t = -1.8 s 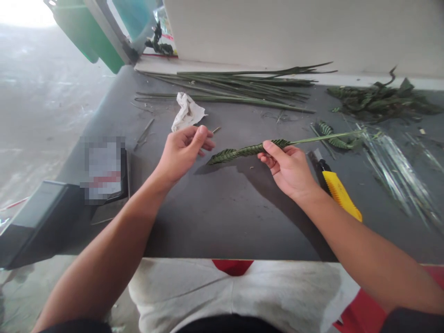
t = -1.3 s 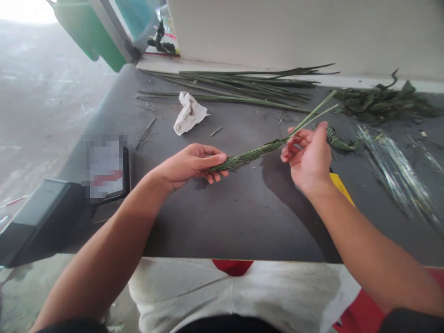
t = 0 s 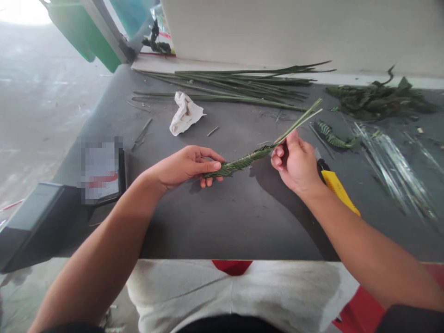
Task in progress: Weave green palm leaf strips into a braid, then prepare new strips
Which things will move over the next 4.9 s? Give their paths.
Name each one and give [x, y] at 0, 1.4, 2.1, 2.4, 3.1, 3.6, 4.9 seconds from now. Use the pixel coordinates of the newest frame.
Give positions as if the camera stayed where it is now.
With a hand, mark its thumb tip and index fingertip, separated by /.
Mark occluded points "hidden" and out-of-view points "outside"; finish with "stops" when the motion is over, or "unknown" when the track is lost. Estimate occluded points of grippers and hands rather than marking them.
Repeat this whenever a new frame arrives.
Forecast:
woven green palm leaf braid: [239, 164] [233, 153] [228, 162] [228, 159] [226, 164] [211, 180] [210, 188]
left hand: [226, 169]/[226, 166] [218, 158]/[217, 152] [234, 167]/[236, 162] [232, 165]/[233, 159] [227, 167]/[231, 166] [228, 180]/[231, 180] [233, 180]/[230, 184]
right hand: [292, 121]/[282, 146] [261, 144]/[263, 148] [241, 170]/[243, 161] [243, 167]/[245, 160] [244, 163]/[244, 165] [243, 172]/[243, 167] [248, 167]/[250, 166]

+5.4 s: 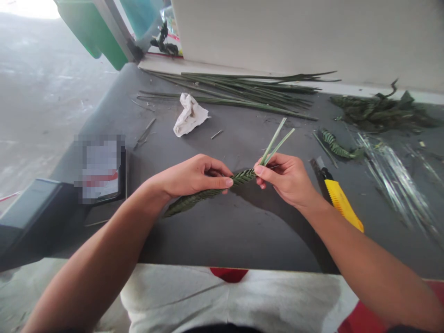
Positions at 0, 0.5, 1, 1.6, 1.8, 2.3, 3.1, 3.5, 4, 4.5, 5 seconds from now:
woven green palm leaf braid: [212, 191] [211, 191] [217, 189] [240, 176] [243, 172] [243, 173] [242, 174] [244, 172] [254, 159] [253, 162] [229, 133]
left hand: [236, 184]/[232, 189] [236, 184]/[232, 188] [238, 182]/[236, 183] [240, 175]/[240, 175] [242, 179]/[241, 173] [244, 185]/[242, 184] [241, 185]/[236, 183] [242, 179]/[239, 177] [239, 165]/[233, 173] [240, 165]/[234, 174] [199, 121]/[194, 135]
right hand: [254, 170]/[256, 171] [255, 170]/[257, 171] [255, 178]/[253, 161] [258, 163]/[261, 164] [263, 158]/[266, 156] [246, 177]/[246, 165] [248, 173]/[248, 170] [251, 168]/[252, 167] [260, 159]/[263, 150] [263, 155]/[263, 158] [270, 153]/[266, 149]

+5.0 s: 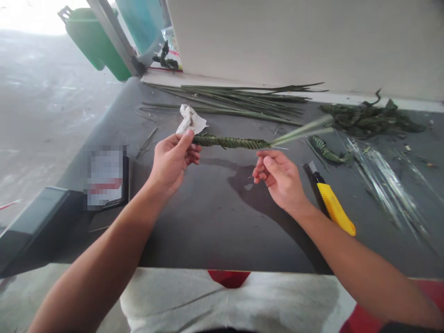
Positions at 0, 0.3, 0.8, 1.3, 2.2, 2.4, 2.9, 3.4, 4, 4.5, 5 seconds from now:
woven green palm leaf braid: [225, 142] [217, 146] [232, 165] [235, 168] [235, 169] [238, 171] [238, 172] [242, 173] [243, 172] [241, 176] [241, 177]
left hand: [197, 131]/[193, 144] [197, 137]/[192, 144] [221, 147]/[218, 158] [234, 170]/[228, 158] [241, 176]/[231, 167] [235, 175]/[235, 170] [238, 177]/[234, 165] [228, 164]/[223, 152] [235, 185]/[238, 168] [232, 182]/[236, 170] [233, 181]/[233, 173]
right hand: [263, 159]/[260, 156] [260, 161]/[270, 156] [244, 174]/[240, 165] [239, 182]/[236, 176] [239, 182]/[235, 179] [240, 181]/[234, 180] [242, 180]/[238, 174] [252, 181]/[248, 166] [251, 180]/[246, 170] [247, 181]/[246, 176] [250, 181]/[246, 179]

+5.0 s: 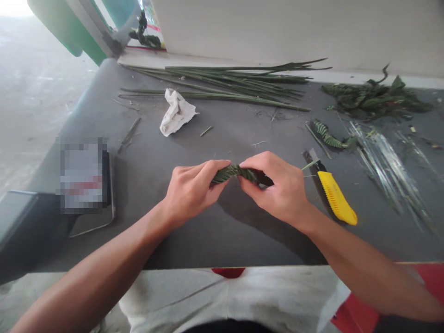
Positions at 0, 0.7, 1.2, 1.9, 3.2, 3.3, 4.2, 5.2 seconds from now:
woven green palm leaf braid: [235, 170] [235, 169] [235, 166] [234, 163] [216, 148] [209, 143] [208, 142] [195, 135]
left hand: [226, 174]/[226, 166] [225, 174]/[231, 165] [229, 175]/[228, 156] [217, 163]/[225, 155] [232, 159]/[223, 158] [224, 152]/[215, 152] [232, 165]/[225, 155] [218, 146]/[208, 148]
right hand: [245, 174]/[240, 172] [241, 174]/[240, 166] [243, 171]/[241, 164] [236, 177]/[235, 161] [231, 182]/[232, 162] [234, 178]/[231, 163] [232, 179]/[234, 184] [232, 179]/[228, 176]

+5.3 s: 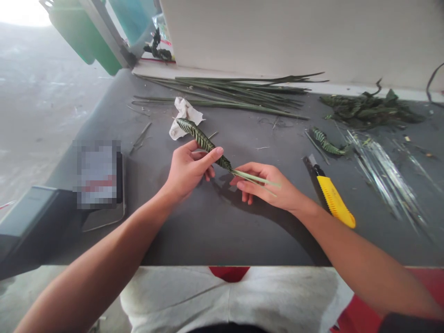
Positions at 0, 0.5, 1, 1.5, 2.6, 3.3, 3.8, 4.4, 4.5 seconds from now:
woven green palm leaf braid: [205, 142] [207, 152] [210, 148] [210, 149] [215, 148] [217, 144] [217, 142] [209, 151] [210, 150]
yellow utility knife: [330, 191] [330, 191] [330, 187] [331, 184] [252, 182] [248, 181] [249, 185] [271, 211] [266, 209]
left hand: [226, 150]/[215, 155] [226, 159]/[215, 170] [231, 175]/[237, 168] [225, 174]/[241, 171] [231, 172]/[238, 169] [231, 167]/[236, 169] [232, 167]/[236, 170] [238, 175]/[241, 174] [238, 175]/[240, 176]
right hand: [236, 185]/[233, 177] [247, 164]/[252, 168] [273, 154]/[271, 150] [321, 184]/[324, 173] [258, 192]/[250, 181] [255, 195]/[248, 184] [260, 200]/[251, 189] [268, 212]/[266, 195] [265, 208]/[262, 193]

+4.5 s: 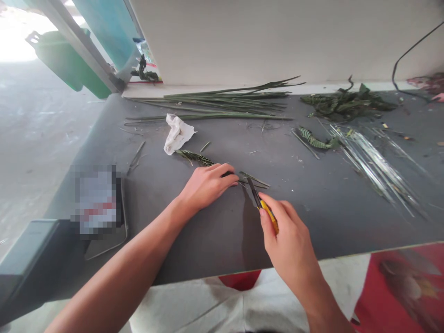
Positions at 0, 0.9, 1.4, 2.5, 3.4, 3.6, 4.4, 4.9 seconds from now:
yellow utility knife: [266, 210] [246, 194] [250, 201] [249, 198] [265, 157] stops
left hand: [235, 181]/[237, 181] [238, 193]/[232, 184] [242, 198]/[231, 186] [241, 197]/[234, 184] [222, 177]/[225, 175] [218, 177]/[226, 176] [221, 178]/[230, 174] [223, 174]/[232, 169]
right hand: [264, 209]/[260, 195] [256, 210]/[248, 196] [261, 213]/[250, 198] [260, 211]/[249, 197] [251, 188]/[243, 184] [244, 188]/[238, 186] [254, 190]/[245, 189] [256, 183]/[248, 185]

